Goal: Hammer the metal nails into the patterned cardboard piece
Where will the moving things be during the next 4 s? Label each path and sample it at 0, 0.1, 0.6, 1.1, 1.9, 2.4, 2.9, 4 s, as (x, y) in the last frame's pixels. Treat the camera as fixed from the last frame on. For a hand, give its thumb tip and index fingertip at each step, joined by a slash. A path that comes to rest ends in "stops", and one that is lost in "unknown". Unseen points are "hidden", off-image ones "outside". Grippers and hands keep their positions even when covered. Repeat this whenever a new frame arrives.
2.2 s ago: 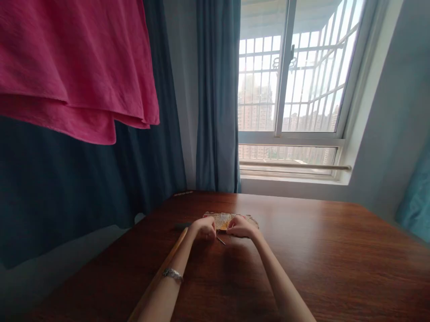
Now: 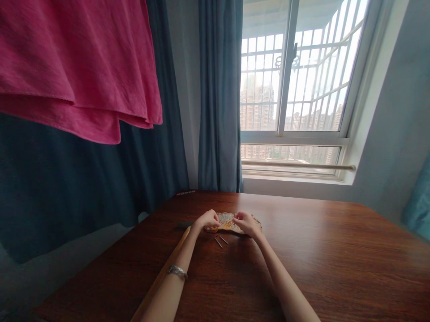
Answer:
left hand: (221, 227)/(218, 228) (215, 235)/(211, 233) (225, 217)/(226, 215) (234, 219)/(237, 218) (231, 210)/(231, 211) (204, 238)/(202, 235) (208, 239)/(204, 237) (225, 227)/(221, 232)
right hand: (235, 220)/(235, 222) (229, 231)/(231, 234) (237, 215)/(238, 220) (239, 220)/(237, 221) (239, 218)/(237, 219) (218, 238)/(216, 238) (227, 247)/(227, 241) (245, 218)/(243, 215)

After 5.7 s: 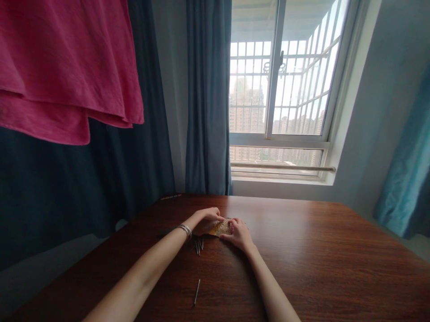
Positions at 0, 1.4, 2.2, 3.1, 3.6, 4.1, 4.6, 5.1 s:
patterned cardboard piece: (221, 228) (278, 267) (280, 266) (276, 262) (276, 263) (279, 265) (283, 272) (283, 272)
left hand: (223, 220)/(218, 221) (276, 254)/(272, 252) (268, 257)/(268, 247) (272, 277)/(271, 273) (268, 279)/(272, 276) unknown
right hand: (223, 237)/(228, 223) (282, 256)/(277, 249) (284, 257)/(278, 249) (283, 264)/(282, 261) (286, 267)/(281, 260) (290, 270)/(282, 262) outside outside

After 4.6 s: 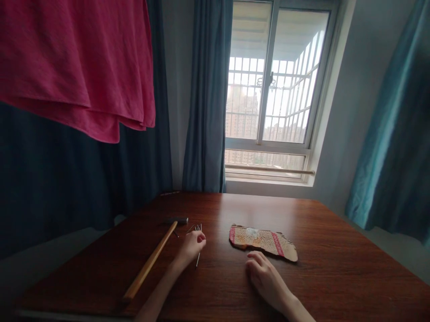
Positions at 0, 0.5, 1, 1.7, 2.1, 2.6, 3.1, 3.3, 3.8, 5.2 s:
metal nail: (198, 259) (198, 256) hidden hidden hidden (240, 242) (244, 228) (246, 227) (244, 229) (245, 232)
left hand: (206, 240)/(207, 242) (197, 260)/(195, 261) (199, 256)/(202, 254) (230, 261)/(231, 261) (236, 258)/(234, 259) (242, 239)/(242, 246) (245, 230)/(245, 232) (246, 229)/(247, 231) (245, 229)/(246, 231) (245, 233)/(247, 235)
right hand: (257, 270)/(247, 267) (257, 274)/(247, 268) (257, 274)/(248, 269) (235, 254)/(236, 264) (237, 254)/(239, 263) (242, 242)/(240, 248) (255, 247)/(252, 250) (267, 247)/(262, 241) (267, 249)/(262, 239) (209, 251)/(202, 238)

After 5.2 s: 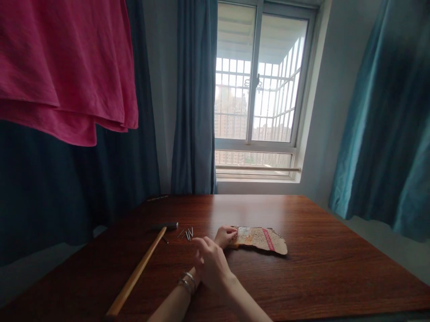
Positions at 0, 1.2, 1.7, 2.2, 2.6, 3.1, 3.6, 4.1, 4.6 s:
patterned cardboard piece: (256, 239) (256, 239) (256, 239) (256, 239) (255, 237) (245, 228) (242, 223) stops
wooden-handled hammer: (143, 263) (157, 255) (169, 242) (247, 226) (277, 227) (263, 221) (262, 215) (257, 219) (254, 236)
metal nail: (237, 231) (237, 231) (238, 231) (237, 230) (238, 230) (232, 226) stops
left hand: (237, 232)/(239, 234) (236, 232)/(239, 234) (236, 233)/(239, 235) (238, 232)/(239, 236) (237, 231)/(238, 235) (232, 227)/(233, 230) stops
right hand: (200, 254)/(193, 241) (146, 271)/(154, 255) (158, 243)/(164, 235) (242, 223)/(240, 217) (272, 224)/(274, 222) (261, 217)/(263, 214) (259, 212)/(259, 212) (254, 215)/(251, 214) (249, 224)/(244, 227)

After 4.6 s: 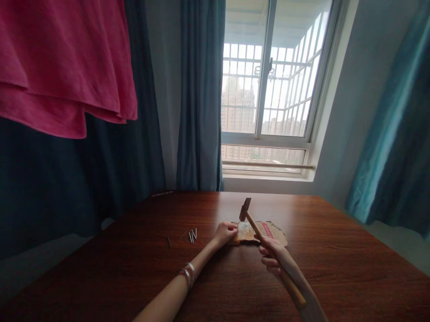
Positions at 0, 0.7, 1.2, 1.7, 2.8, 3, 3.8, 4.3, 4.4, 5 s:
right hand: (261, 236)/(255, 236) (256, 234)/(251, 237) (254, 237)/(249, 239) stops

